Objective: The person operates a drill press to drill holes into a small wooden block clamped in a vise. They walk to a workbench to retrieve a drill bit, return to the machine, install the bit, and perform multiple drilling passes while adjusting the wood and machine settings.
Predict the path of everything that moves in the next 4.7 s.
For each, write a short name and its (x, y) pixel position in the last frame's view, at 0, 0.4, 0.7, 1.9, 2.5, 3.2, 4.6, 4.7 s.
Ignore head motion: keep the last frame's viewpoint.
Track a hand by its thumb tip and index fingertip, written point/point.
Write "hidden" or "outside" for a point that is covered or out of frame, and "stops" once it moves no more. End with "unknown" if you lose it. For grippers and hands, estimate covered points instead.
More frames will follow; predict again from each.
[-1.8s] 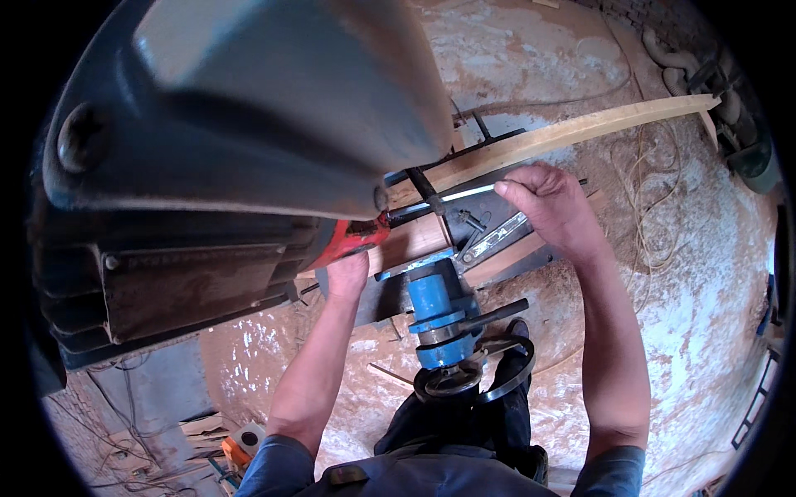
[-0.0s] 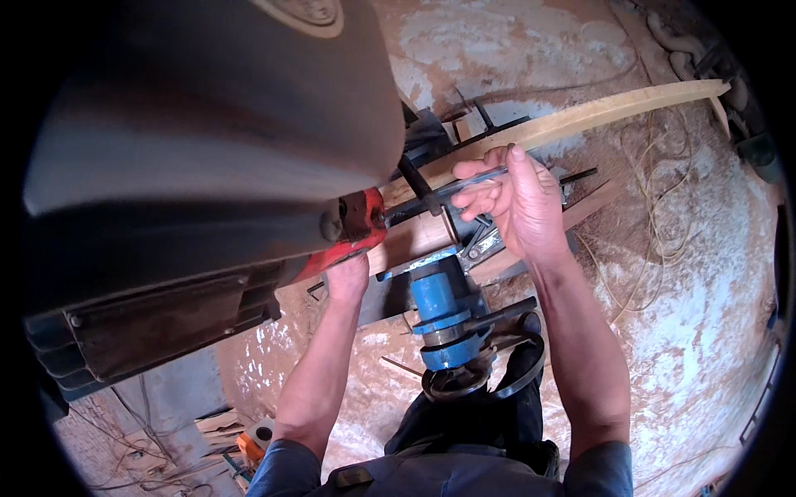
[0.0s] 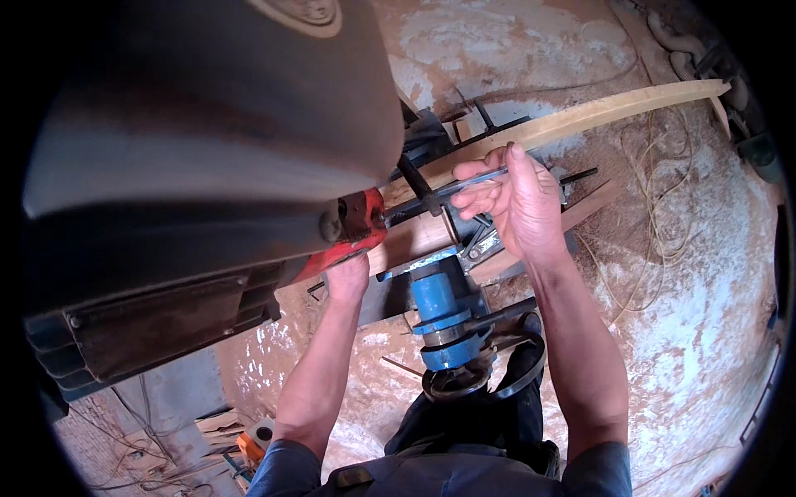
silver L-shaped hex key: (473, 181) (466, 177) (472, 179) (409, 205) (409, 206) (407, 209) (412, 244) (417, 238)
left hand: (359, 228)/(350, 210) (358, 227)/(351, 210) (359, 227)/(352, 212) (368, 224)/(360, 210) (365, 223)/(358, 210) (365, 226)/(354, 209) (389, 314)/(415, 295) (382, 303)/(407, 286)
right hand: (517, 141)/(484, 160) (509, 139)/(484, 157) (514, 144)/(495, 149) (402, 206)/(408, 225) (402, 207)/(410, 229) (408, 215)/(405, 218) (424, 244)/(408, 266) (424, 242)/(406, 265)

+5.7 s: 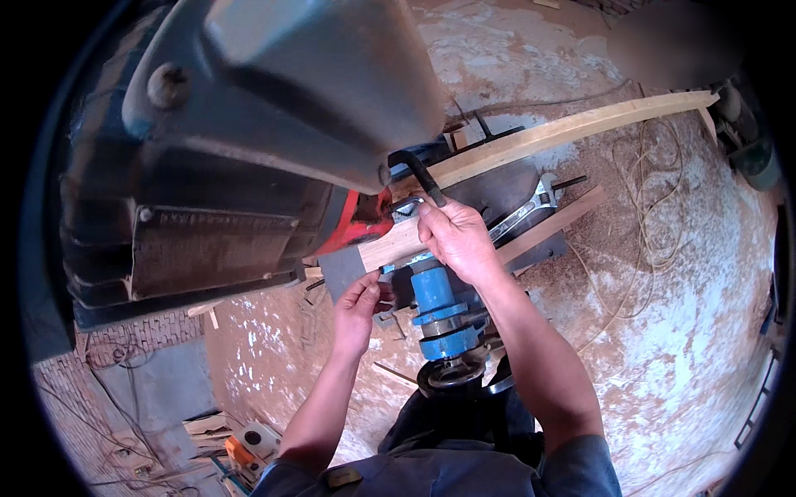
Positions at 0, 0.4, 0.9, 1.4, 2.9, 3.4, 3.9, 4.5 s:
silver L-shaped hex key: (414, 205) (414, 202) (436, 210) (452, 192) (477, 265) (438, 443) outside outside
left hand: (374, 285)/(379, 275) (348, 333)/(351, 325) (350, 367)/(353, 359) (363, 405)/(367, 399) (403, 441)/(402, 430) (446, 457)/(452, 449) outside outside
right hand: (422, 206)/(421, 227) (420, 202)/(410, 216) (439, 220)/(441, 244) (456, 207)/(458, 241) (472, 292)/(476, 311) (460, 451)/(469, 454) outside outside

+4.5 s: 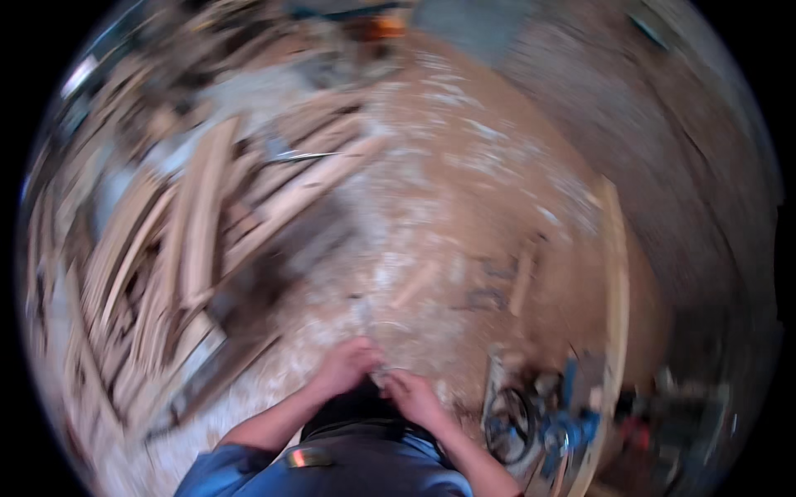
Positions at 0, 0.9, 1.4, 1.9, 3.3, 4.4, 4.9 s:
silver L-shaped hex key: (367, 326) (695, 354) hidden hidden hidden hidden hidden
left hand: (379, 355)/(379, 360) (682, 368)/(680, 362) (731, 371)/(729, 366) (697, 348)/(688, 347) (591, 398)/(589, 394) (599, 401)/(594, 400) (601, 401)/(596, 400)
right hand: (388, 381)/(383, 381) (517, 463)/(508, 462) (520, 471)/(513, 466) (531, 472)/(524, 467) (531, 472)/(527, 467) (634, 423)/(640, 419) (637, 424)/(641, 418)

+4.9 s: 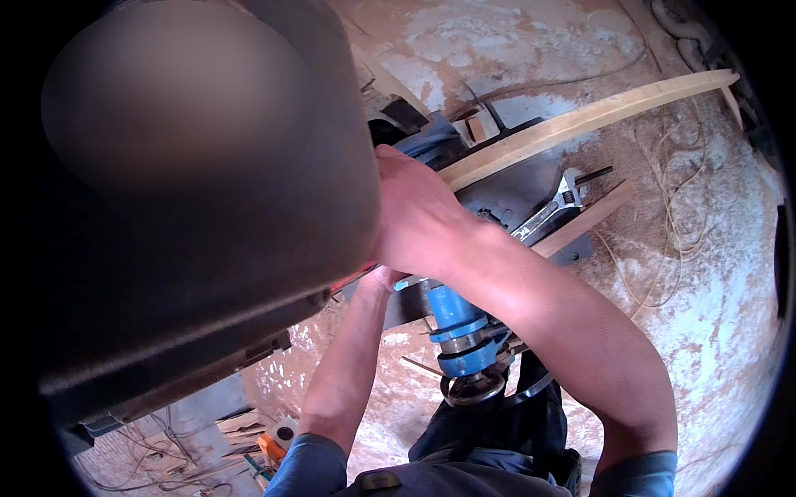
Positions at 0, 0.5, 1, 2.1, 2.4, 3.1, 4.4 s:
black drill chuck: hidden hidden hidden hidden hidden (330, 212) (317, 223)
right hand: (346, 213)/(331, 199) (340, 207)/(335, 196) (351, 208)/(350, 194) (353, 214)/(345, 203) (346, 204)/(346, 199) (354, 225)/(360, 213) (349, 213)/(350, 205)

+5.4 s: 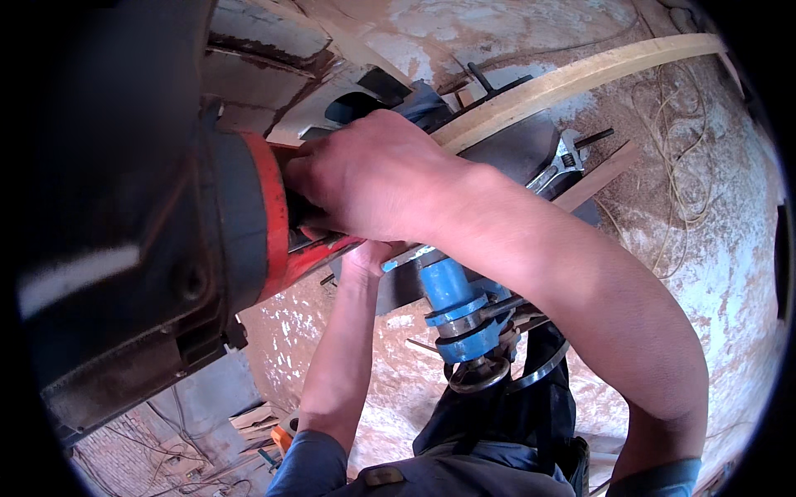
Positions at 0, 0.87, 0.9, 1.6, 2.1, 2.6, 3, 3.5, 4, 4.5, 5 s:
black drill chuck: (298, 206) (301, 191) (302, 190) (310, 191) (316, 191) (315, 201) (314, 209) (310, 204) (305, 204) (323, 201) (323, 201)
left hand: (371, 194)/(396, 186) (360, 195)/(376, 186) (359, 196)/(375, 187) (367, 197)/(378, 189) (359, 198)/(373, 191) (359, 197)/(375, 191) (359, 198)/(374, 188) (357, 196)/(375, 190) (359, 194)/(375, 186) (361, 218)/(366, 211) (364, 311)/(367, 302)
right hand: (324, 207)/(326, 185) (297, 222)/(277, 179) (296, 222)/(277, 181) (307, 208)/(314, 189) (307, 210)/(294, 177) (316, 214)/(294, 167) (308, 221)/(300, 181) (320, 216)/(310, 174) (301, 220)/(296, 186) (368, 136)/(367, 113) (485, 186)/(490, 182)

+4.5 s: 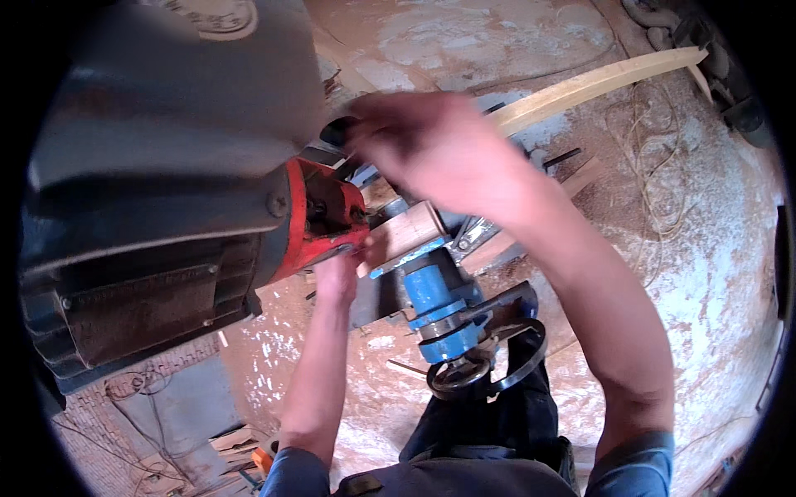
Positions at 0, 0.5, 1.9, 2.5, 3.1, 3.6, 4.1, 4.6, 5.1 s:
small dark T-handle chuck key: hidden hidden (349, 189) (330, 194) (346, 175) (357, 163) (353, 192) (339, 202) hidden
black drill chuck: (318, 211) (318, 211) (318, 206) (312, 211) (330, 205) (344, 201) (334, 207) (323, 208) hidden
left hand: (351, 229)/(355, 223) (351, 317)/(354, 308) (328, 248)/(297, 216) (329, 248)/(296, 213) (342, 241)/(331, 224) (340, 238)/(328, 222) (338, 242)/(320, 221) (334, 248)/(314, 218) (343, 242)/(329, 222)
right hand: (372, 148)/(369, 130) (465, 203)/(469, 199) (355, 191)/(353, 176) (344, 205)/(341, 178) (339, 184)/(344, 180) (348, 136)/(351, 159) (351, 198)/(351, 182) (346, 200)/(332, 180) (337, 192)/(344, 179)

